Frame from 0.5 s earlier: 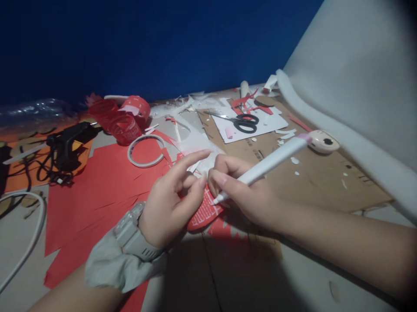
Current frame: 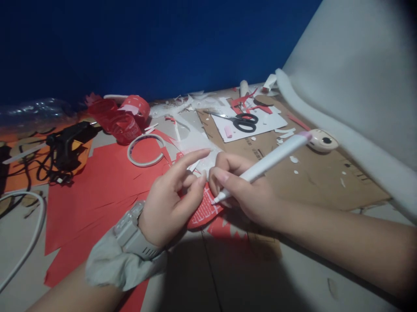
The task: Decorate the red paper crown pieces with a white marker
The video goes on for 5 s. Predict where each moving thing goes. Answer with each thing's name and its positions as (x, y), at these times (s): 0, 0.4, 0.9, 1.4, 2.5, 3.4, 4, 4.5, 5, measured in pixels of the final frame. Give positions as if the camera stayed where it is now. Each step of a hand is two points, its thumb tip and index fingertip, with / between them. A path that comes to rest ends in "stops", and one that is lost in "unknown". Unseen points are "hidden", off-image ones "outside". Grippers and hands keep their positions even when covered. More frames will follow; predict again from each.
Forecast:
white marker with pink end: (263, 166) (262, 167) (264, 168) (264, 167) (266, 167) (265, 170) (282, 164) (290, 171) (276, 174)
left hand: (203, 178)/(210, 153) (202, 177)/(210, 153) (202, 176)/(210, 153) (200, 178)/(210, 154) (201, 177)/(211, 155) (201, 177)/(210, 155) (201, 174)/(202, 145) (203, 177)/(204, 150) (202, 179)/(209, 153)
right hand: (212, 171)/(229, 189) (210, 171)/(228, 189) (211, 172)/(228, 189) (211, 172)/(228, 190) (210, 173)/(228, 192) (212, 175)/(228, 195) (237, 154)/(236, 180) (237, 158)/(237, 181) (220, 167)/(234, 185)

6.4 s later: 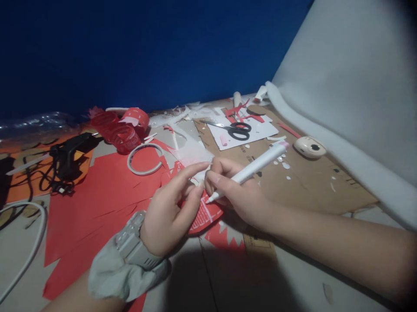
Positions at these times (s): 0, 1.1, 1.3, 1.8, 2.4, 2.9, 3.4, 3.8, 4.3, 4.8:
left hand: (198, 187)/(208, 166) (200, 186)/(205, 164) (200, 183)/(204, 161) (199, 184)/(203, 161) (199, 183)/(203, 161) (198, 182)/(202, 159) (198, 182)/(203, 161) (197, 182)/(202, 160) (197, 181)/(201, 160) (196, 181)/(198, 160)

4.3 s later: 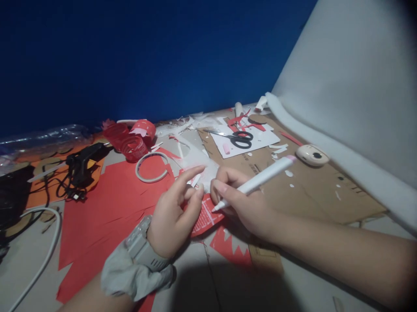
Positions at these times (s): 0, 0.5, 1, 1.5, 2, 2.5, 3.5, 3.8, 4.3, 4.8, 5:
white marker with pink end: (255, 183) (251, 182) (250, 181) (253, 180) (250, 180) (251, 182) (261, 181) (247, 178) (244, 176) stops
right hand: (211, 181)/(226, 197) (209, 183)/(224, 197) (208, 184)/(222, 198) (210, 183)/(225, 197) (208, 185)/(224, 198) (208, 186)/(224, 200) (215, 179)/(228, 194) (208, 177)/(223, 190) stops

